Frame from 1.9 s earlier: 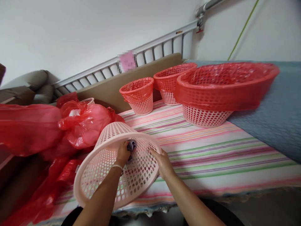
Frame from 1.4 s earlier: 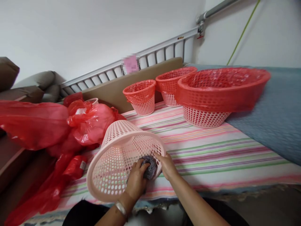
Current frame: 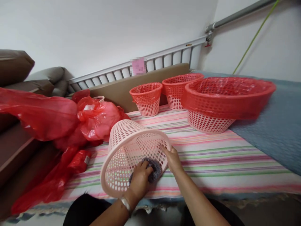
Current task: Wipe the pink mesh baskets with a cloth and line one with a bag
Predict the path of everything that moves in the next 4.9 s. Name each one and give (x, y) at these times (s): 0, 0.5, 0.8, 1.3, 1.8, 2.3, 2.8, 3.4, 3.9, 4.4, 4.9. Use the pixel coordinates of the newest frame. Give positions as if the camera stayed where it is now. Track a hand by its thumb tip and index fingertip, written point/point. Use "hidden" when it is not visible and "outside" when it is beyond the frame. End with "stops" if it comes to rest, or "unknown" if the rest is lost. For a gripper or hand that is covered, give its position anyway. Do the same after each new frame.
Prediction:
pink mesh basket: (134, 158) (122, 162) (122, 159) (123, 160) (121, 162) stops
purple-grey cloth: (151, 169) (136, 151) (129, 143) (138, 155) (140, 164) (128, 145) (139, 170) (131, 154) (126, 147) (142, 181) (126, 149)
right hand: (160, 145)/(160, 143) (152, 156)/(151, 155) (150, 155)/(149, 153) (151, 154)/(150, 152) (149, 158)/(147, 156) (149, 158)/(147, 156) (149, 155)/(149, 152) (148, 156)/(146, 156) (148, 158)/(146, 157) stops

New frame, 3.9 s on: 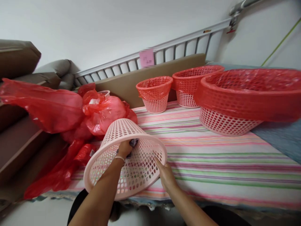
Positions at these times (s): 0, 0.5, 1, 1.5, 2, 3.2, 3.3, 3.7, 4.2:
pink mesh basket: (125, 158) (125, 159) (125, 159) (124, 157) (131, 160) (125, 161) (125, 160) (123, 159) (125, 158)
purple-grey cloth: (131, 144) (147, 181) (130, 145) (138, 148) (150, 181) (148, 181) (149, 183) (128, 146) (141, 153)
left hand: (131, 146)/(134, 140) (141, 188)/(151, 185) (130, 143)/(130, 137) (136, 151)/(139, 147) (145, 190)/(154, 187) (144, 188)/(152, 183) (144, 186)/(151, 180) (133, 141)/(134, 136) (140, 155)/(142, 150)
right hand: (154, 158)/(152, 156) (154, 158)/(152, 157) (154, 159)/(152, 156) (155, 158)/(153, 156) (161, 151)/(161, 146) (155, 156)/(153, 154) stops

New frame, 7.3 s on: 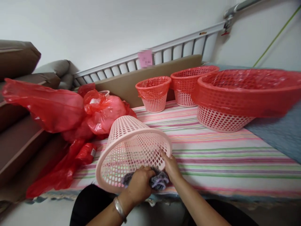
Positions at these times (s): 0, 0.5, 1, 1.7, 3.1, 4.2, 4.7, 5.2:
pink mesh basket: (132, 154) (128, 152) (130, 152) (129, 153) (123, 154) (131, 152) (131, 150) hidden
purple-grey cloth: (154, 180) (134, 138) (148, 153) (132, 140) (128, 144) (149, 158) (138, 136) (150, 161)
left hand: (152, 182)/(157, 178) (136, 137)/(137, 133) (144, 157)/(148, 152) (132, 141)/(134, 135) (134, 139)/(135, 136) (146, 160)/(148, 154) (139, 139)/(139, 134) (155, 166)/(153, 163)
right hand: (160, 150)/(157, 149) (157, 151)/(155, 150) (157, 151)/(155, 150) (157, 151)/(155, 149) (154, 156)/(151, 153) (159, 152)/(156, 151) (159, 152)/(156, 150) unknown

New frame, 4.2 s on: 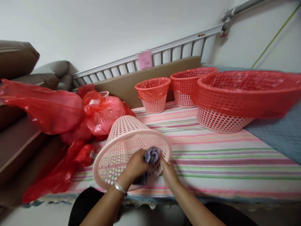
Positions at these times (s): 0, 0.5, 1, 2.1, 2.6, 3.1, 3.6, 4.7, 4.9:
purple-grey cloth: (150, 160) (138, 137) (151, 163) (150, 156) (137, 138) (138, 140) (139, 141) (142, 153) (146, 157)
left hand: (146, 162)/(148, 156) (138, 140)/(139, 136) (155, 168)/(153, 166) (148, 162)/(151, 156) (139, 141)/(139, 136) (137, 142)/(139, 139) (138, 145)/(140, 141) (141, 157)/(146, 153) (143, 163)/(148, 158)

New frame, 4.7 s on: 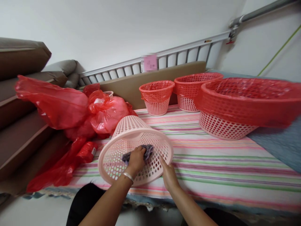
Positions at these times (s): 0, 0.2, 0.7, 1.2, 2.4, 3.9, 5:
pink mesh basket: (135, 151) (135, 152) (135, 152) (137, 152) (132, 155) (147, 144) (146, 146)
purple-grey cloth: (143, 153) (146, 158) (149, 170) (150, 175) (131, 144) (138, 136) (134, 154)
left hand: (142, 157)/(146, 153) (143, 163)/(149, 158) (149, 174)/(154, 173) (151, 180)/(155, 181) (144, 210)/(152, 207) (124, 153)/(129, 148) (124, 152)/(129, 150)
right hand: (160, 156)/(157, 156) (160, 156)/(157, 155) (159, 158)/(157, 155) (164, 148)/(163, 146) (160, 158)/(159, 154) (139, 135)/(141, 131) (141, 158)/(140, 150)

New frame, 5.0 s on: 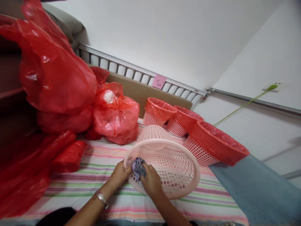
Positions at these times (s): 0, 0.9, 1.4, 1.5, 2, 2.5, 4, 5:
pink mesh basket: (161, 163) (161, 162) (161, 163) (162, 164) (163, 166) (164, 167) (160, 163) (167, 173)
purple-grey cloth: (138, 168) (137, 171) (142, 154) (144, 151) (145, 162) (142, 175) (144, 163) (139, 183)
left hand: (132, 165)/(135, 162) (131, 166)/(135, 164) (126, 167)/(132, 164) (125, 166)/(131, 164) (134, 177)/(136, 177) (133, 173)/(136, 173) (124, 169)/(130, 165) (134, 169)/(136, 168)
right hand: (145, 173)/(143, 164) (141, 180)/(140, 171) (145, 156)/(144, 150) (145, 150)/(145, 147) (144, 158)/(146, 154) (145, 179)/(145, 171) (143, 155)/(143, 152) (140, 189)/(140, 179)

